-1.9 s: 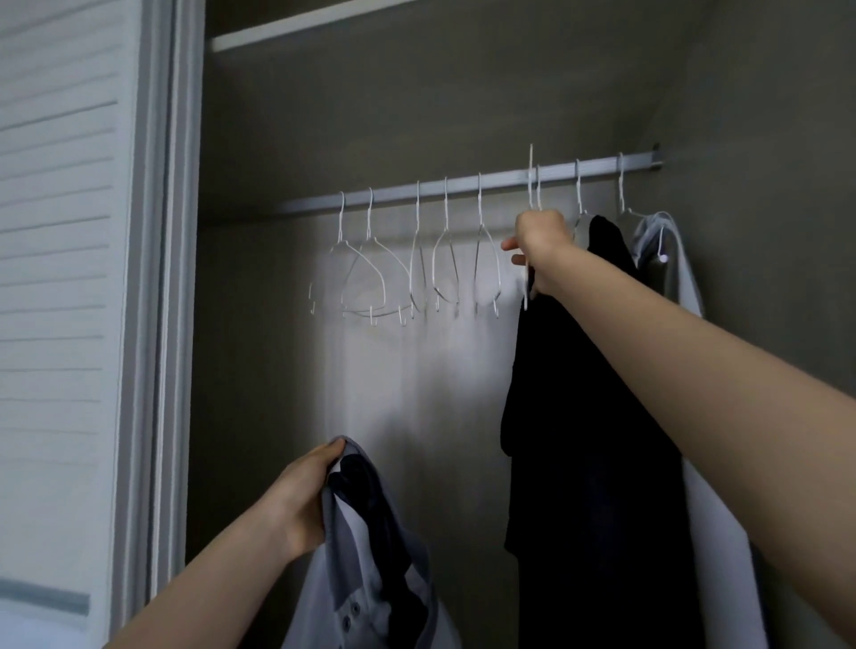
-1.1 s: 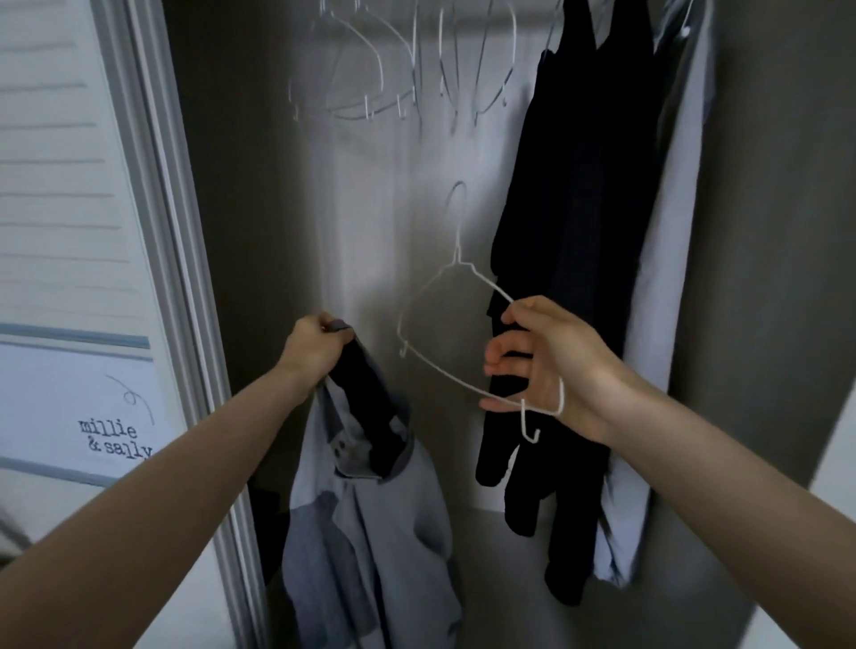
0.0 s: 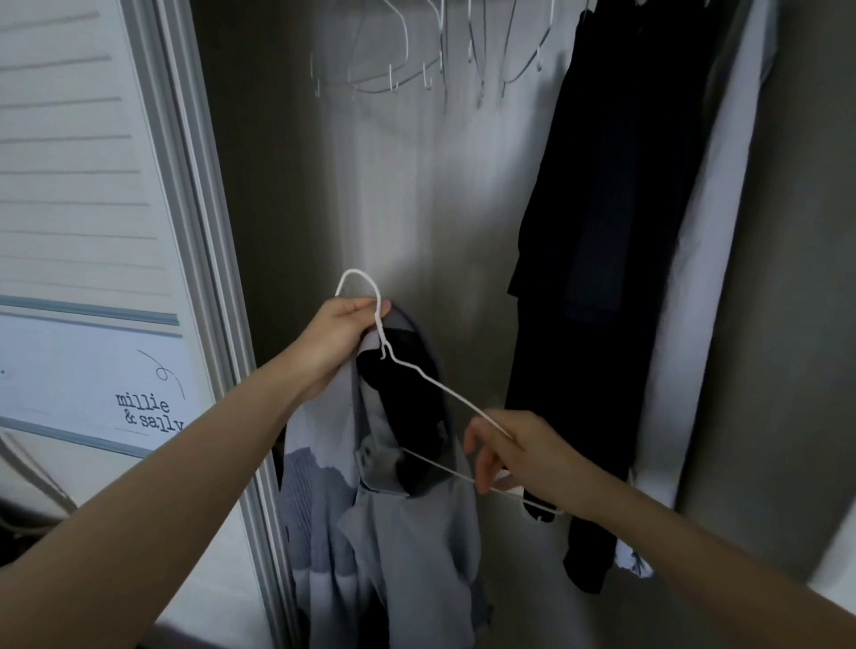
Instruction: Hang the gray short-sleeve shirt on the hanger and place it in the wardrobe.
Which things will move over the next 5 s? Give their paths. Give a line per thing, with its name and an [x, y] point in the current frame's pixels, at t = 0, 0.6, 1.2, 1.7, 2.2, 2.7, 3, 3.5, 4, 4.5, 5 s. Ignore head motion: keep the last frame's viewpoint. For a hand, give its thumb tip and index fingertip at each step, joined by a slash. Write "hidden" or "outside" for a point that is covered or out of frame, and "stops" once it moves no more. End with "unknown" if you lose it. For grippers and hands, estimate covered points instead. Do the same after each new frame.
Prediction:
gray collared shirt: [381, 508] [377, 477] [378, 495] [415, 500] [524, 501] [489, 444] [474, 445] [459, 396] [496, 346] [567, 305] [596, 293]
white wire hanger: [415, 401] [432, 367] [419, 351] [387, 339] [523, 319] [479, 234] [491, 249] [390, 182] [455, 133] outside [562, 5]
left hand: [391, 301]/[398, 321] [425, 318]/[405, 323] [409, 292]/[360, 324] [404, 330]/[375, 359] [508, 320]/[462, 336] [411, 267]/[384, 300] [426, 275]/[393, 304] [369, 239]/[355, 270] [424, 218]/[401, 194] [552, 191]/[565, 196] [585, 160]/[590, 167]
right hand: [477, 425]/[470, 456] [527, 399]/[506, 381] [474, 529]/[476, 512] [607, 438]/[614, 438] [638, 308]/[641, 330] [633, 325]/[625, 320] [575, 288]/[590, 320] [567, 241]/[543, 291] [590, 153]/[544, 197] [665, 59]/[617, 103] [658, 62]/[628, 108]

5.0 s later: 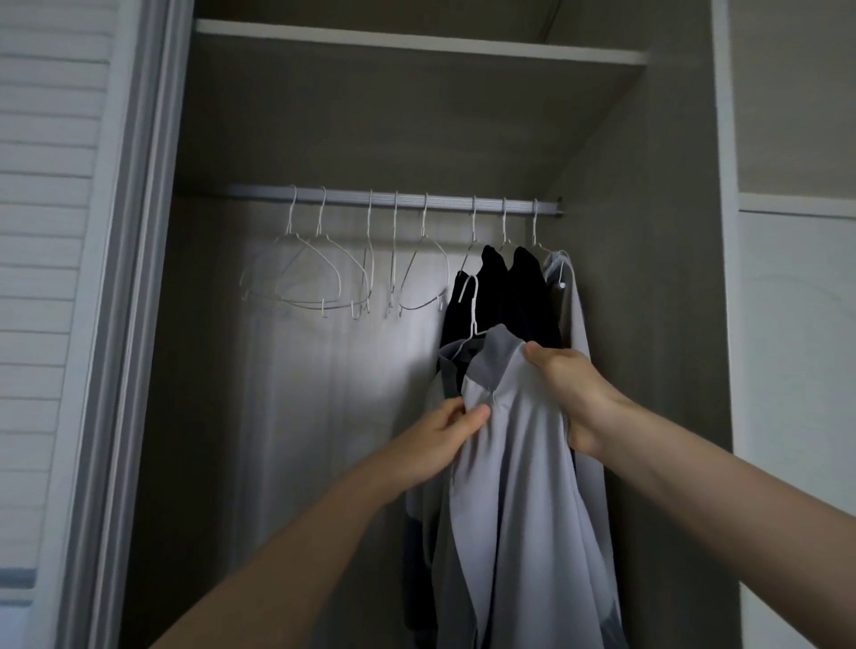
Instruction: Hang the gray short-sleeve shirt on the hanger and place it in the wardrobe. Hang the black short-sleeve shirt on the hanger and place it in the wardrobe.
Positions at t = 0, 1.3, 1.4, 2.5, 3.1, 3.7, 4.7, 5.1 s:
gray collared shirt: [508, 502] [446, 364] [441, 371] [413, 484] [472, 569] stops
white wire hanger: [473, 335] [452, 223] [442, 232] [437, 241] hidden hidden hidden hidden
left hand: [489, 403]/[492, 405] [430, 362]/[436, 360] [427, 369]/[435, 367] [356, 554]/[348, 530] unknown
right hand: [525, 344]/[509, 363] [459, 244]/[450, 252] [452, 258]/[454, 264] [427, 472]/[423, 417] unknown

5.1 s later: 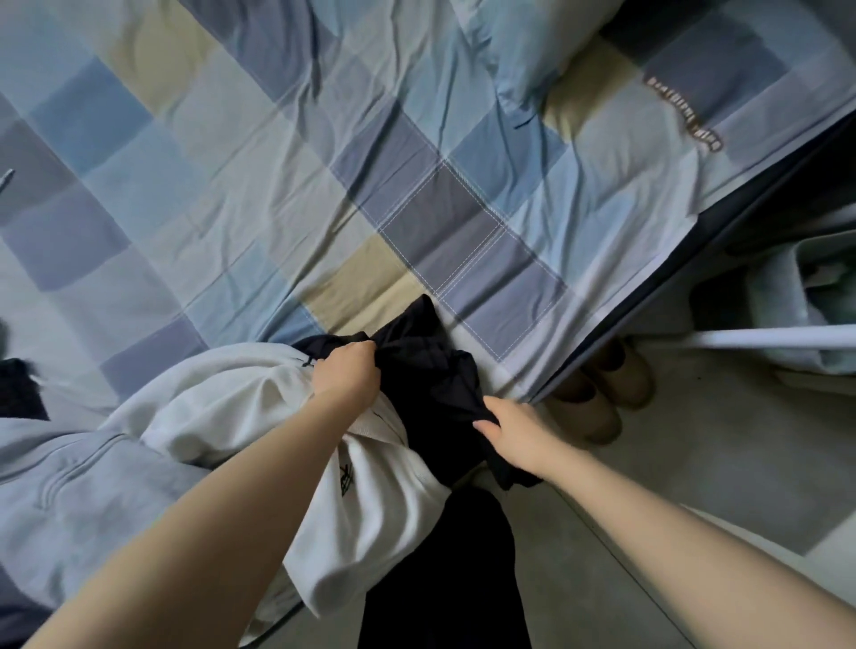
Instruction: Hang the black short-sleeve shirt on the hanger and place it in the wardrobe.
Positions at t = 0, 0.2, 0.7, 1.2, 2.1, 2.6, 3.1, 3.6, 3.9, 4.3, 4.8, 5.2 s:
black short-sleeve shirt: [428, 388] [425, 340] hidden hidden hidden hidden hidden hidden hidden hidden hidden hidden
left hand: [365, 364]/[370, 359] [330, 329]/[336, 327] unknown
right hand: [475, 417]/[487, 421] [493, 364]/[483, 363] unknown

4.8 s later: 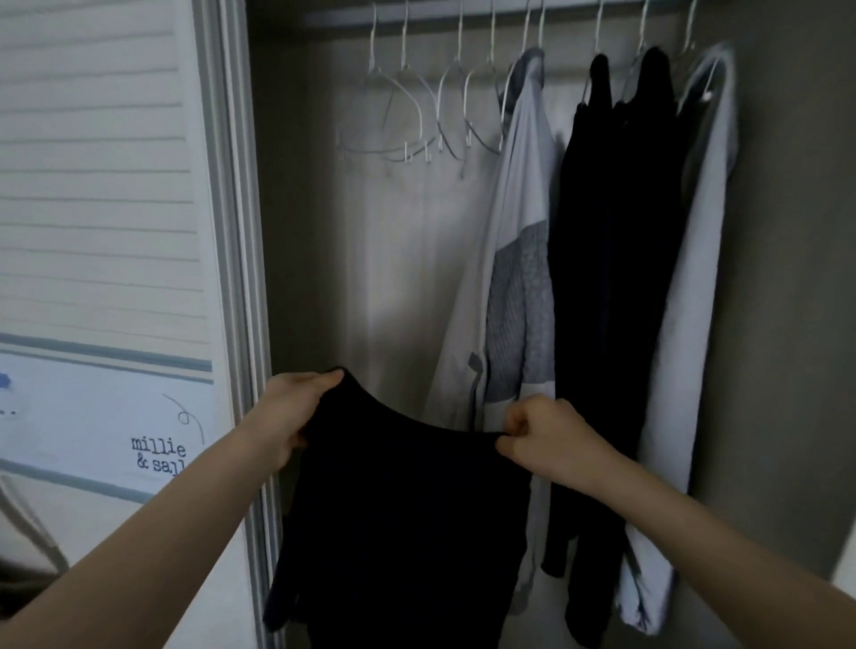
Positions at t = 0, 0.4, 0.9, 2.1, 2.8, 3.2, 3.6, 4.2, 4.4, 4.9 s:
black short-sleeve shirt: [408, 529] [355, 446] [335, 388] [352, 358] [357, 451] [331, 499] [326, 499] [400, 479] [395, 481] [374, 480]
white wire hanger: [512, 87] [512, 87] [518, 68] [522, 67] [490, 299] [463, 340] [449, 375] [429, 359] [437, 351] [423, 350]
left hand: [349, 372]/[350, 388] [365, 311]/[364, 324] [355, 249]/[336, 276] [366, 262]/[366, 289] [364, 300]/[359, 324] [339, 339]/[332, 348] [353, 340]/[344, 351] [399, 303]/[393, 313] [406, 304]/[401, 315] [382, 302]/[385, 311]
right hand: [499, 443]/[515, 456] [479, 207]/[472, 194] [504, 61]/[518, 25] [522, 52]/[522, 62] [510, 281]/[504, 300] [558, 332]/[567, 356] [551, 366]/[554, 391] [528, 377]/[537, 413] [567, 371]/[554, 343] [486, 509]/[497, 512]

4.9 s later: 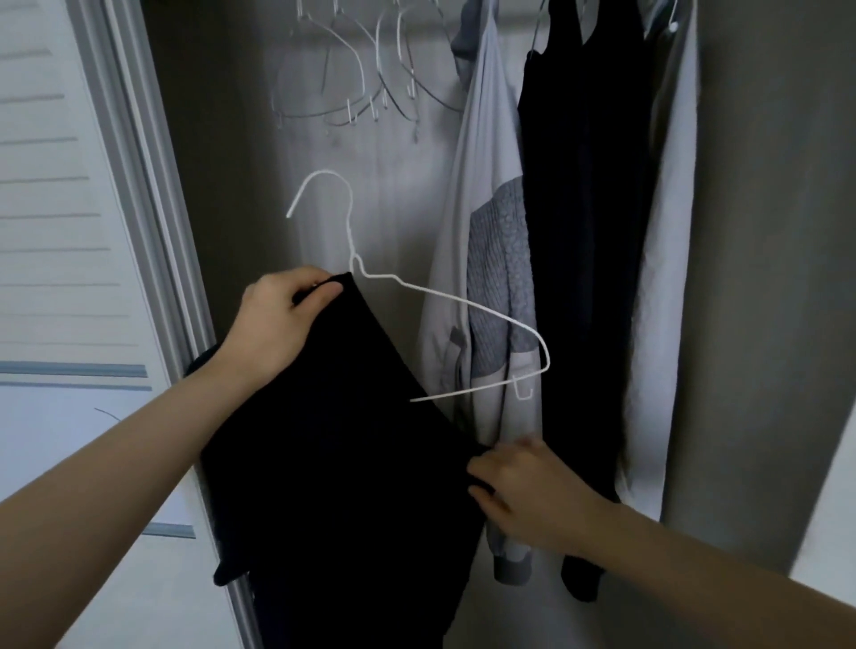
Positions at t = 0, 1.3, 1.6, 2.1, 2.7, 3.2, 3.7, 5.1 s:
black short-sleeve shirt: [348, 475] [384, 490] [364, 496] [384, 459] [412, 374] [508, 307] [554, 310] [422, 205]
white wire hanger: [388, 328] [379, 322] [389, 320] [359, 274] [368, 177] [480, 78] [545, 21] outside
left hand: [337, 280]/[341, 289] [304, 331]/[302, 354] [319, 329]/[318, 346] [262, 314]/[253, 340] [283, 244]/[286, 261] [403, 223]/[397, 197] [531, 222]/[532, 188] [399, 209]/[413, 198]
right hand: [471, 489]/[482, 489] [533, 378]/[542, 375] [475, 351]/[486, 352] [504, 316]/[505, 310] [514, 211]/[482, 243] [607, 108]/[556, 148] [639, 103]/[591, 128] outside

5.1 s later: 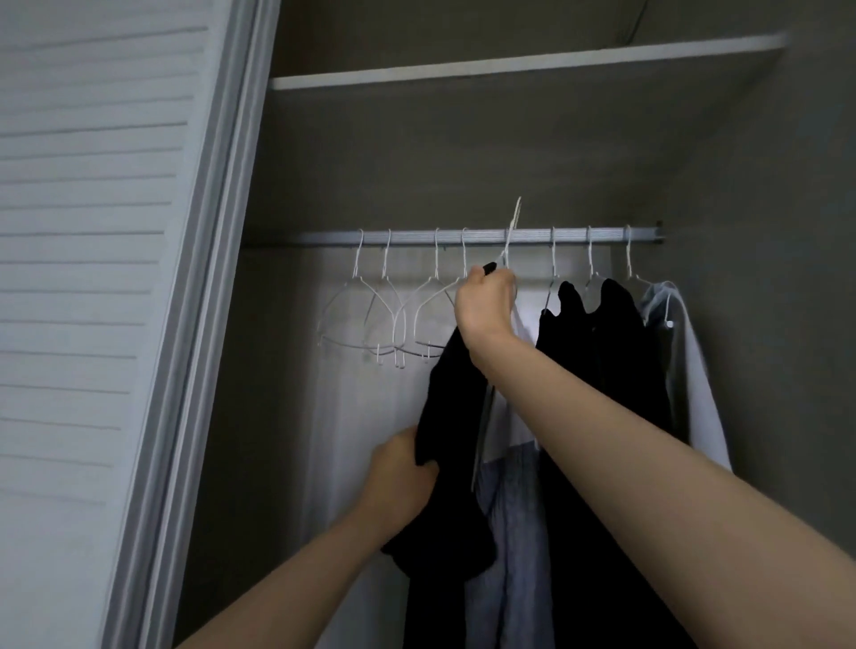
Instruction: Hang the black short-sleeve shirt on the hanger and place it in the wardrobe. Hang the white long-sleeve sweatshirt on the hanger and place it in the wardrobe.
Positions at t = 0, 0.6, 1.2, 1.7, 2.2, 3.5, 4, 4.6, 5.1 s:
black short-sleeve shirt: [448, 468] [465, 448] [453, 477] [409, 561] [525, 590] hidden hidden hidden hidden
white wire hanger: [504, 261] [479, 280] [457, 299] [448, 295] hidden hidden hidden hidden hidden
left hand: [422, 462]/[438, 451] [429, 437]/[443, 446] [442, 502]/[450, 477] [389, 597]/[395, 571] unknown
right hand: [482, 270]/[484, 281] [484, 316]/[493, 295] [475, 375]/[473, 318] [418, 516]/[421, 439] outside unknown

